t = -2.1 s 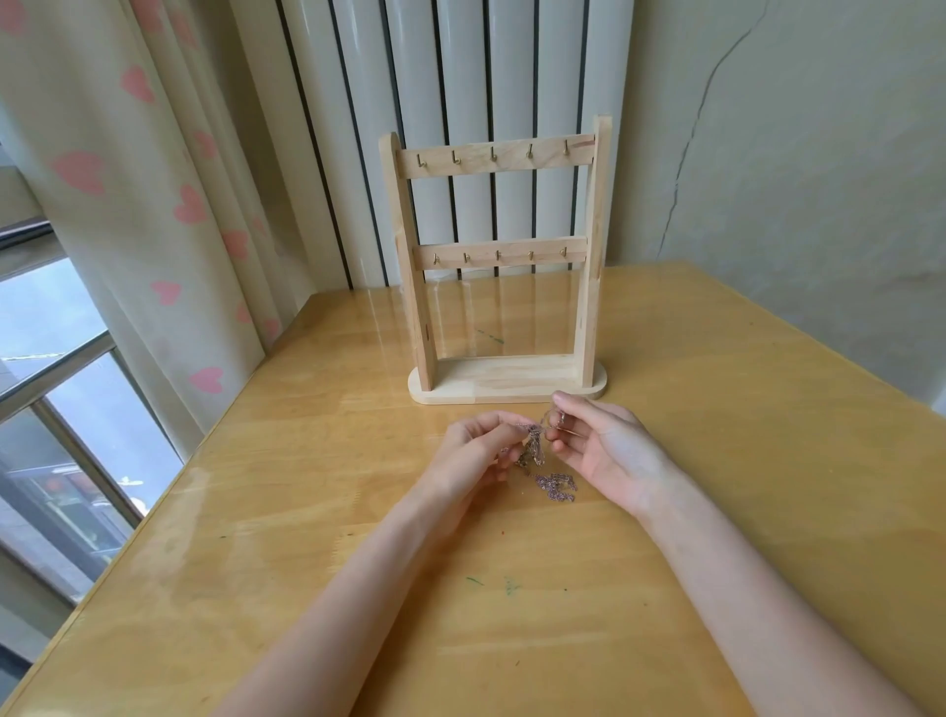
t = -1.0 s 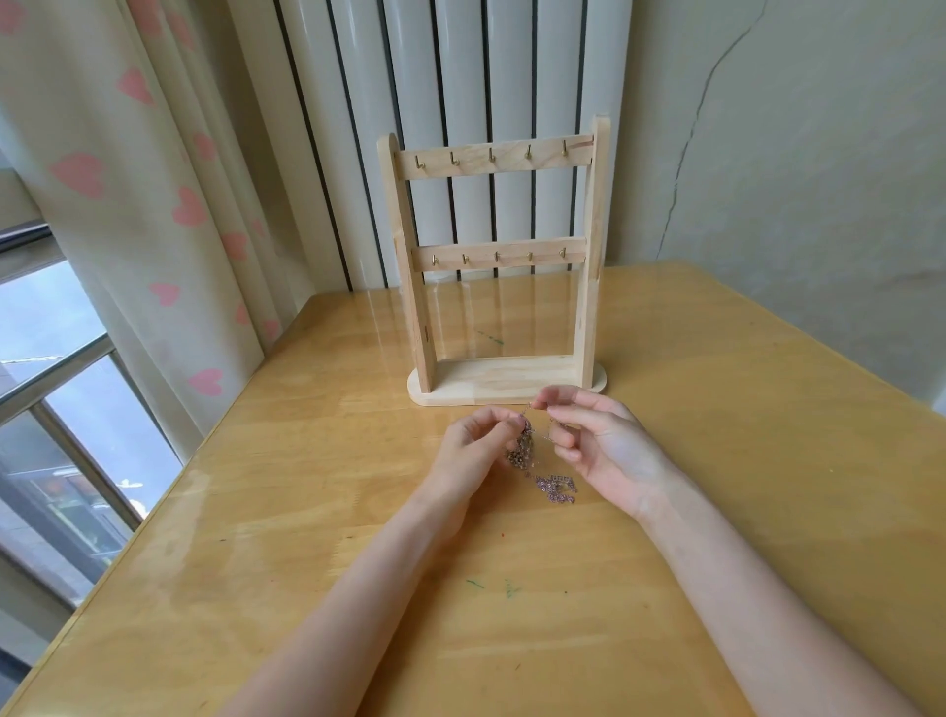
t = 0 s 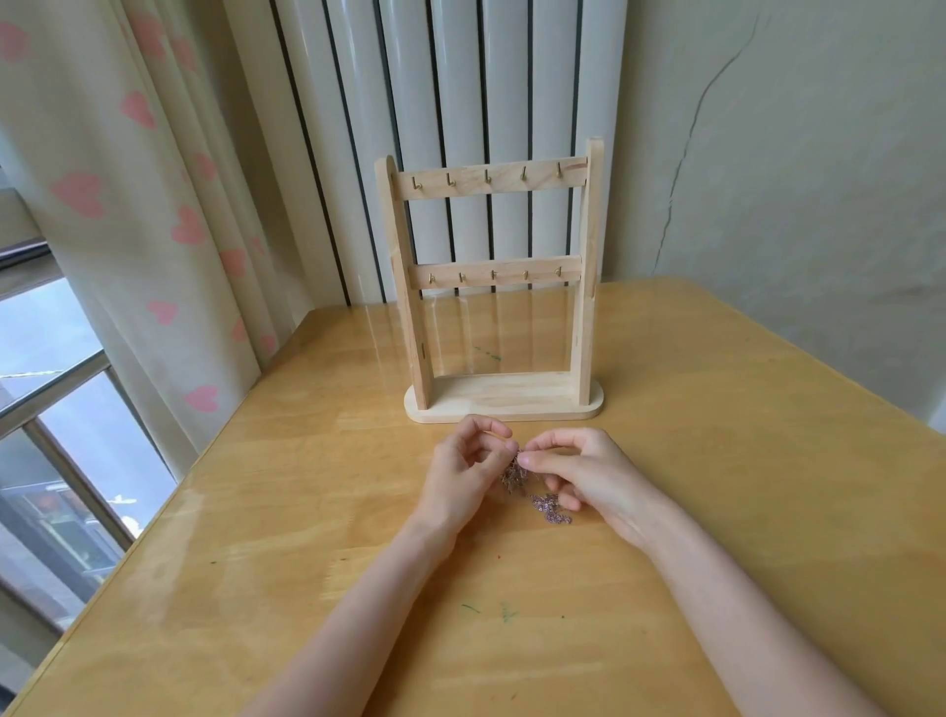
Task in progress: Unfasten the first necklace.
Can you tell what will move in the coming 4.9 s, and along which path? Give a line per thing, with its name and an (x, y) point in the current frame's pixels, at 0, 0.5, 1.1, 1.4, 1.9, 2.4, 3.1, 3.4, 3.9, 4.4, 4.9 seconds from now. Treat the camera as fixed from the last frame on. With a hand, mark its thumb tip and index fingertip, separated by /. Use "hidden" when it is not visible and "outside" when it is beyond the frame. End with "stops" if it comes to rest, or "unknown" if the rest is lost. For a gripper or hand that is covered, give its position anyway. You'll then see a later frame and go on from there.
thin silver chain necklace: (514, 467) (531, 464) (504, 450) (506, 451) (528, 450) (521, 456) (519, 452) (517, 452) (509, 454) (518, 447) (525, 451)
left hand: (515, 442)/(511, 439) (517, 457)/(526, 462) (489, 436)/(488, 443) (502, 442)/(497, 436) (523, 443)/(521, 443) (511, 441)/(515, 438) (512, 445)/(518, 430) (506, 439)/(513, 443) (496, 418)/(506, 444) (509, 439)/(503, 439) (514, 427)/(512, 428)
right hand: (513, 460)/(519, 459) (522, 434)/(531, 450) (517, 450)/(517, 454) (508, 451)/(510, 448) (519, 455)/(521, 447) (521, 445)/(519, 437) (524, 439)/(512, 434) (528, 438)/(518, 436) (510, 448)/(515, 445) (518, 440)/(516, 438) (525, 440)/(529, 438)

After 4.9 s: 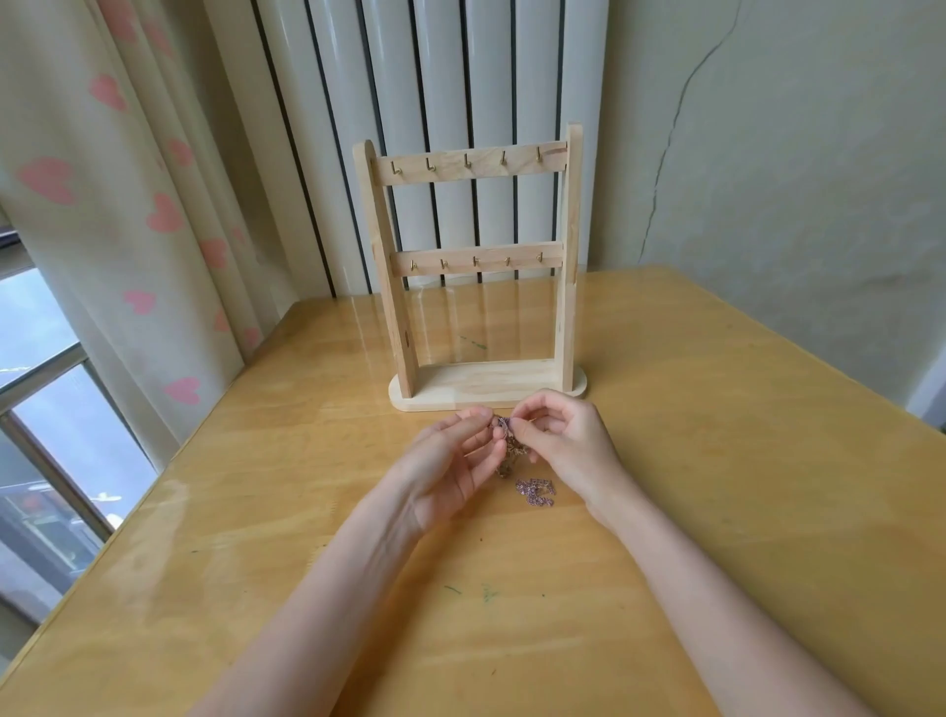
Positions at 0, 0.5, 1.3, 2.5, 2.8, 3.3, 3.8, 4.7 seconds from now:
thin silver chain necklace: (507, 436) (494, 442) (490, 446) (495, 424) (497, 426) (505, 451) (498, 430) (502, 442)
left hand: (496, 413)/(493, 413) (480, 413)/(466, 412) (476, 423)/(470, 417) (496, 423)/(498, 423) (491, 411)/(496, 426) (503, 437)/(504, 440) (471, 390)/(471, 384) (497, 430)/(502, 433)
right hand: (507, 425)/(510, 423) (504, 431)/(497, 430) (495, 436)/(492, 437) (532, 396)/(532, 397) (526, 405)/(524, 396) (507, 434)/(497, 433) (494, 439)/(494, 442) (506, 434)/(498, 426)

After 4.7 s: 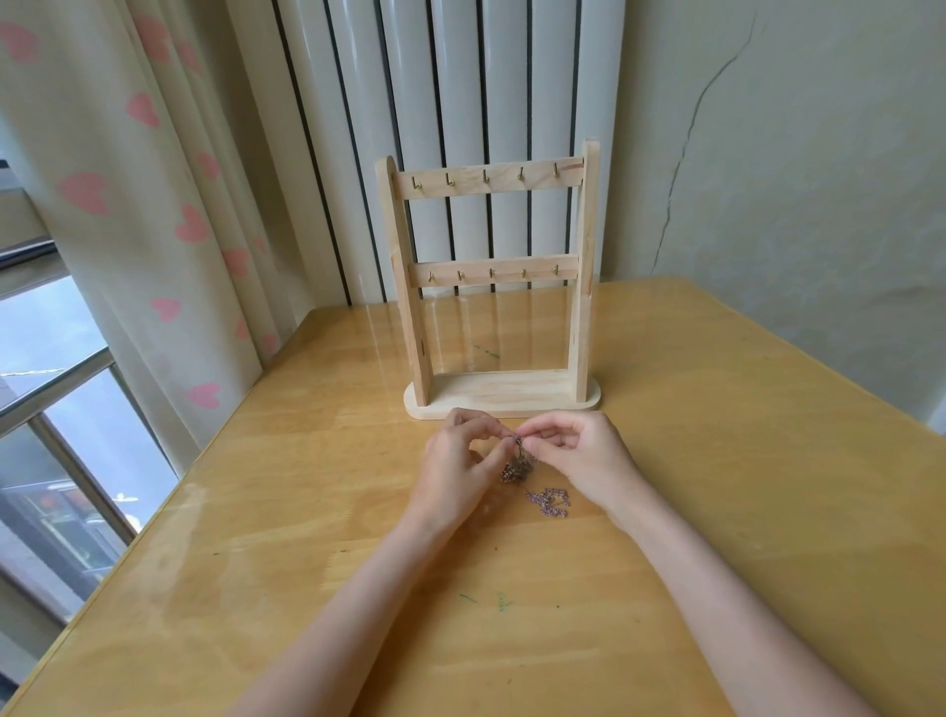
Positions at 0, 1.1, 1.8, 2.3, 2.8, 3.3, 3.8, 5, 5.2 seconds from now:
left hand: (512, 440)/(517, 443) (518, 441)/(524, 448) (522, 456)/(524, 462) (512, 441)/(508, 451) (511, 438)/(512, 445) stops

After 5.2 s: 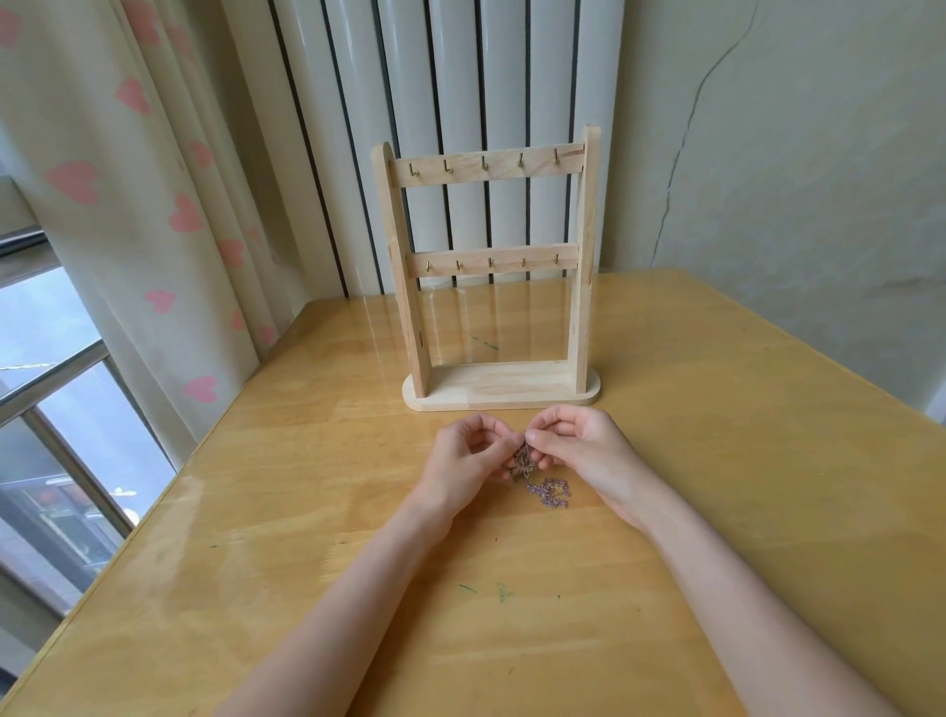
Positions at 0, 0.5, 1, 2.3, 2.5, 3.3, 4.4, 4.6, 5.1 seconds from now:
thin silver chain necklace: (525, 455) (522, 451) (529, 465) (523, 457) (539, 458) (524, 447) (512, 438) (516, 445) (519, 447)
left hand: (522, 438)/(516, 442) (511, 438)/(504, 425) (520, 459)/(515, 436) (517, 428)/(521, 432) (535, 442)/(522, 442) (518, 436)/(520, 425) (511, 422)/(512, 426) (509, 430)/(510, 429) (516, 445)/(516, 434)
right hand: (524, 436)/(523, 434) (524, 436)/(529, 413) (527, 453)/(528, 422) (521, 443)/(520, 445) (530, 426)/(532, 429) (530, 422)/(529, 406) (530, 416)/(531, 412) (536, 417)/(536, 416) (517, 417)/(525, 395)

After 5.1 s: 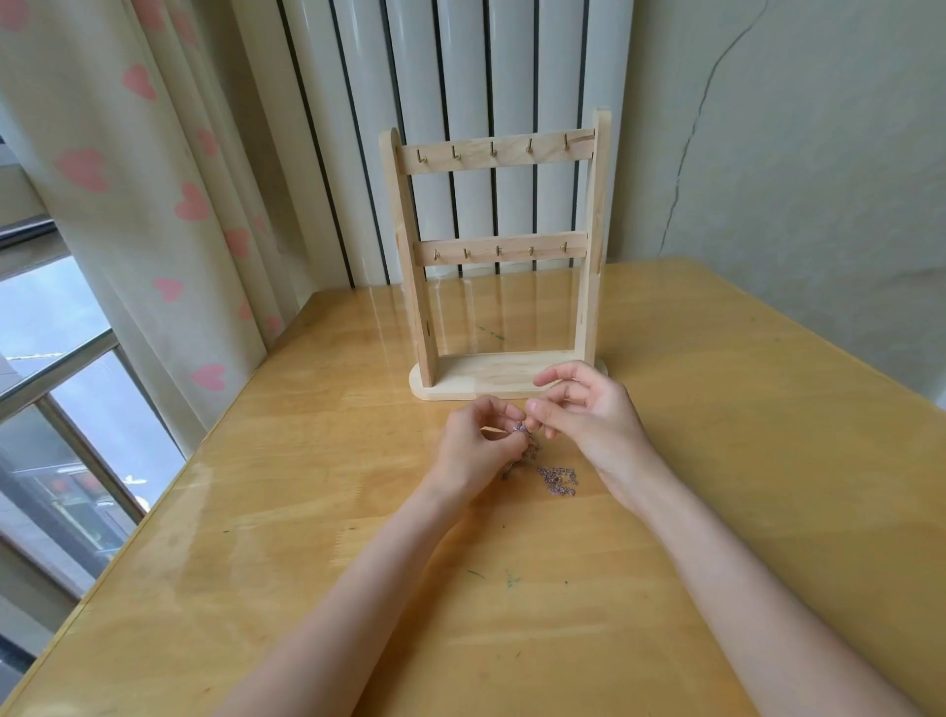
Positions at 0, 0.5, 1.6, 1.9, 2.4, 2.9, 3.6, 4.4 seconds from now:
thin silver chain necklace: (526, 436) (531, 436) (527, 442) (525, 429) (530, 451) (549, 440) (549, 443) (530, 431)
left hand: (523, 434)/(524, 423) (529, 431)/(513, 397) (532, 432)/(523, 433) (520, 418)/(516, 417) (526, 434)/(527, 432) (526, 431)/(526, 432) (527, 430)/(528, 431) (509, 418)/(506, 398)
right hand: (525, 405)/(533, 384) (530, 419)/(517, 411) (536, 427)/(542, 430) (532, 419)/(538, 418) (529, 435)/(533, 441) (528, 419)/(538, 438) (532, 426)/(538, 430) (536, 410)/(530, 414)

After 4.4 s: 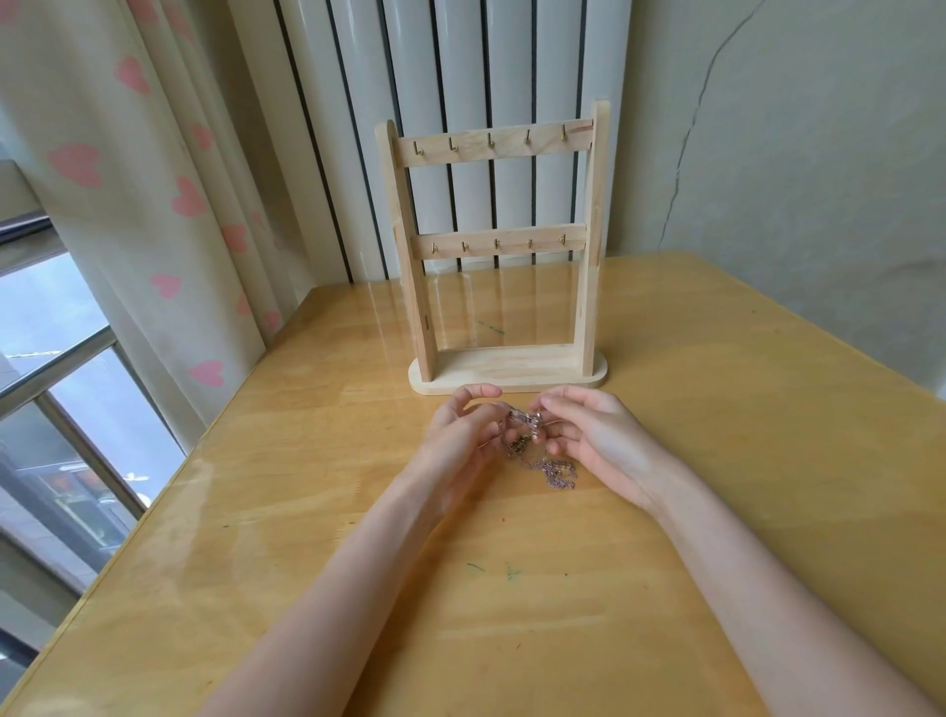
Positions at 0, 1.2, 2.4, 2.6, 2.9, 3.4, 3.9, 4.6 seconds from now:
left hand: (508, 412)/(505, 391) (527, 404)/(530, 402) (507, 400)/(505, 393) (498, 394)/(496, 391) (494, 395)/(498, 397) (477, 389)/(487, 393) (521, 403)/(522, 412) (530, 422)/(538, 428)
right hand: (535, 403)/(529, 407) (517, 421)/(515, 428) (538, 405)/(535, 414) (526, 415)/(524, 421) (545, 401)/(541, 404) (542, 403)/(536, 406) (541, 408)/(532, 402) (532, 422)/(532, 423)

